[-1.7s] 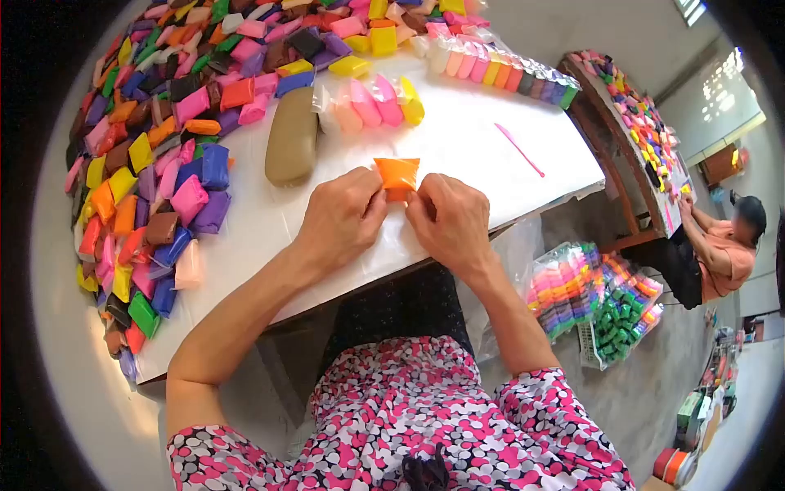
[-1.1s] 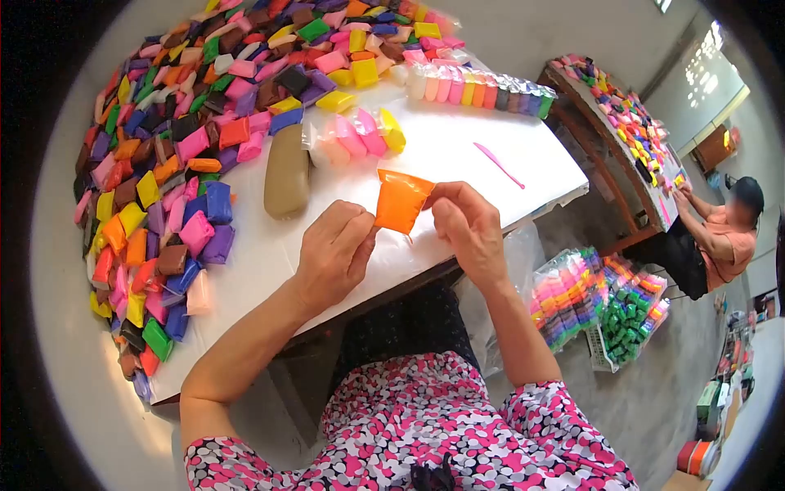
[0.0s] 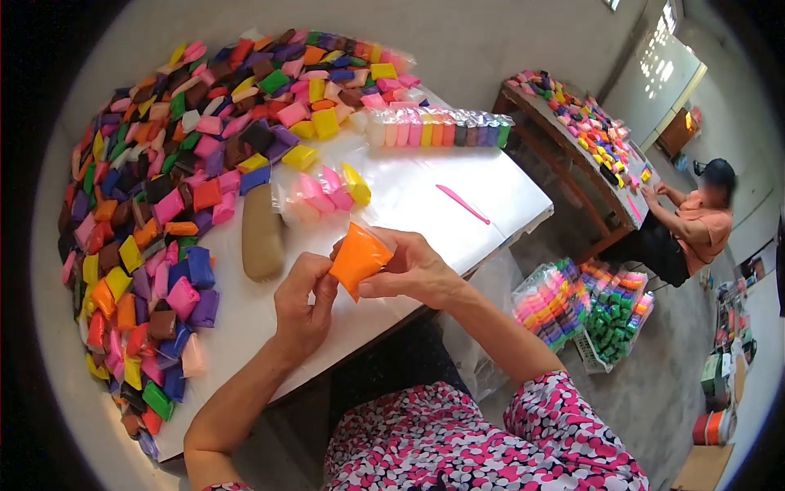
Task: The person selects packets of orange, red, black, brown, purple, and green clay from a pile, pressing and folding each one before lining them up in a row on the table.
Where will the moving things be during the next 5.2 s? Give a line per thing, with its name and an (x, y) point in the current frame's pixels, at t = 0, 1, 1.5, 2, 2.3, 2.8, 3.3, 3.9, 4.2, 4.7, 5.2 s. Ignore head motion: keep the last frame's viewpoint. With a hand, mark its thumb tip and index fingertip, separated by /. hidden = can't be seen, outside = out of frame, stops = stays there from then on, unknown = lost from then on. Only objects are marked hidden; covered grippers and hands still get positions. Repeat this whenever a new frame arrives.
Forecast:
orange clay packet: (359, 258) (379, 162) (383, 166) (387, 168) (390, 166) (389, 168) (379, 166) (372, 175) (373, 177) stops
left hand: (332, 273)/(334, 269) (345, 289)/(347, 281) (348, 290)/(349, 282) (347, 287)/(348, 282) (348, 289)/(348, 282) stops
right hand: (359, 290)/(347, 260) (378, 182)/(376, 163) (379, 187)/(378, 168) (384, 187)/(383, 165) (385, 186)/(384, 166) (385, 187)/(383, 168) (377, 185)/(374, 164) (375, 190)/(373, 173) (379, 194)/(375, 175) (383, 194)/(380, 168) (403, 221)/(407, 217)

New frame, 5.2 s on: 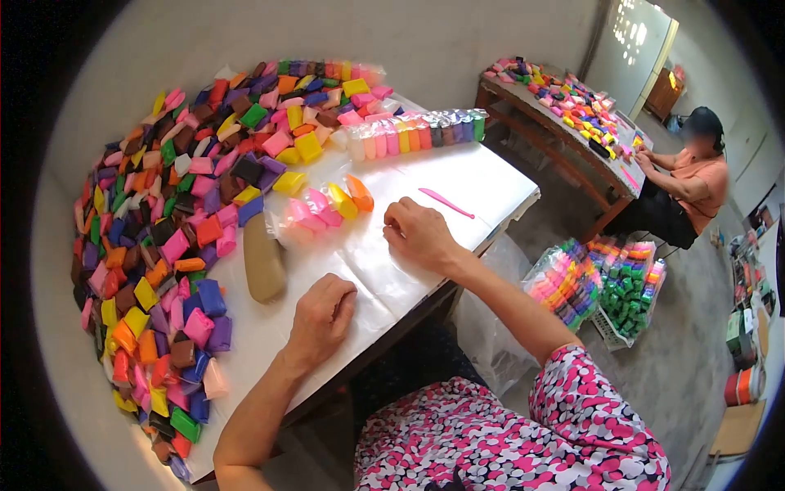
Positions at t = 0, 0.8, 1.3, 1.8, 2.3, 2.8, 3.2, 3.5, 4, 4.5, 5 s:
left hand: (350, 298)/(349, 294) (354, 321)/(354, 317) (364, 297)/(369, 255) (359, 281)/(348, 236) (349, 301)/(345, 271) (213, 290)/(210, 276) (176, 266)/(171, 256) (181, 273)/(174, 260) (182, 275)/(178, 259) (150, 274)/(152, 258) (98, 299)/(97, 286)

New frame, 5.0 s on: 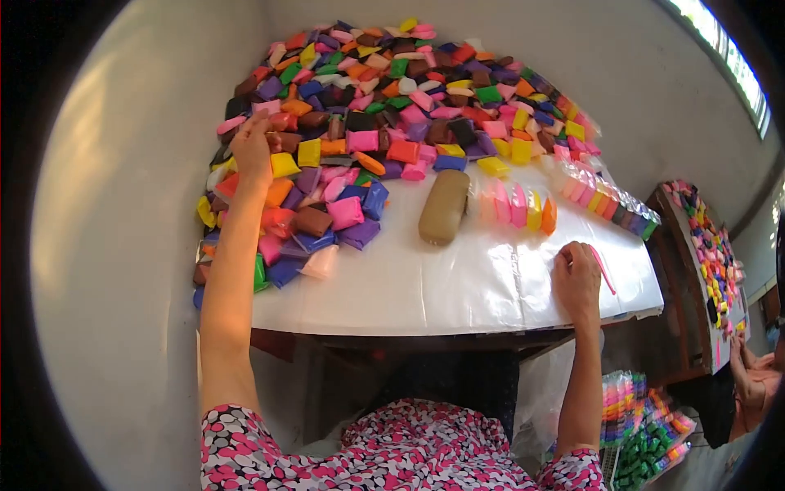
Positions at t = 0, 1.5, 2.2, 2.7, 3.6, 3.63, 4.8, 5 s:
red clay packet: (280, 122) (323, 112) (532, 280) (536, 282) (539, 285) stops
left hand: (264, 119)/(270, 109) (331, 111)/(325, 93) (528, 283)/(530, 278) (530, 282)/(525, 284) (528, 293)/(524, 287) (528, 293)/(524, 288) (529, 299)/(530, 293) (524, 303)/(521, 298)
right hand: (562, 257)/(565, 257) (562, 256)/(564, 253) (529, 301)/(552, 267) (538, 296)/(552, 269) (544, 302)/(551, 311) (545, 302)/(552, 311) (546, 311)/(554, 317) (545, 313)/(553, 320)

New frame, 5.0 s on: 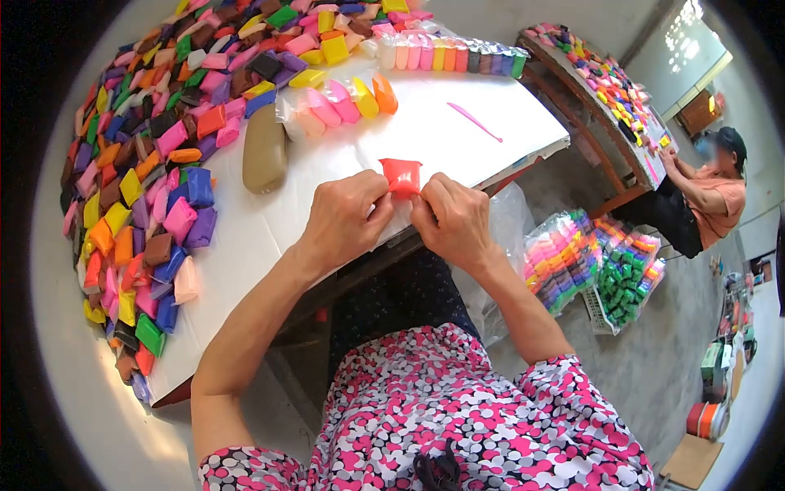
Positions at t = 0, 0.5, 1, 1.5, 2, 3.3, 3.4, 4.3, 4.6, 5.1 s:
red clay packet: (401, 177) (428, 171) (400, 170) (399, 167) (383, 153) (417, 103) (427, 81) (399, 86) stops
left hand: (385, 200)/(379, 197) (409, 195)/(396, 181) (408, 184)/(408, 168) (398, 175)/(401, 167) (383, 174)/(381, 130) (380, 170)/(380, 136) (382, 172)/(380, 136) (383, 175)/(386, 141) (382, 174)/(385, 142) (377, 176)/(390, 146)
right hand: (417, 199)/(431, 202) (432, 203)/(446, 213) (425, 154)/(429, 132) (419, 135)/(414, 136) (385, 176)/(403, 151) (413, 115)/(415, 112) (417, 96)/(421, 88) (405, 103)/(401, 88) (418, 105)/(425, 81) (394, 145)/(405, 141)

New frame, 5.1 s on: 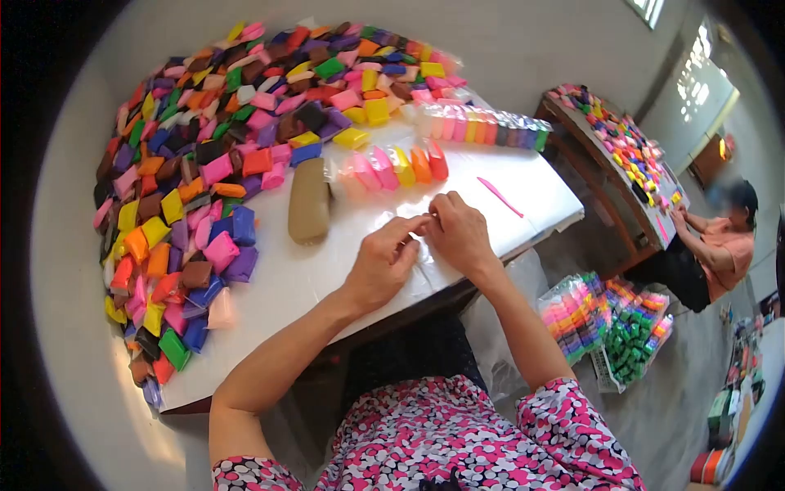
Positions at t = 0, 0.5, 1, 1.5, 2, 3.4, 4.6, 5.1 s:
left hand: (414, 245)/(427, 220) (393, 263)/(406, 247) (359, 245)/(348, 226) (396, 243)/(379, 209) (425, 237)/(409, 201) unknown

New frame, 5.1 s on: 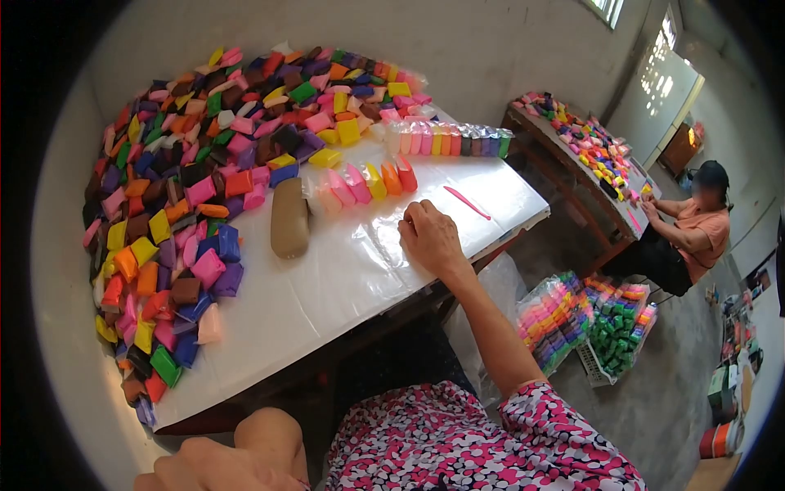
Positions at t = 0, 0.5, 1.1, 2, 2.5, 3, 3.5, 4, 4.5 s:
black clay packet: (195, 174) (195, 174) (195, 174) (195, 174) (211, 182) (237, 193) (280, 212) (386, 244) (400, 251)

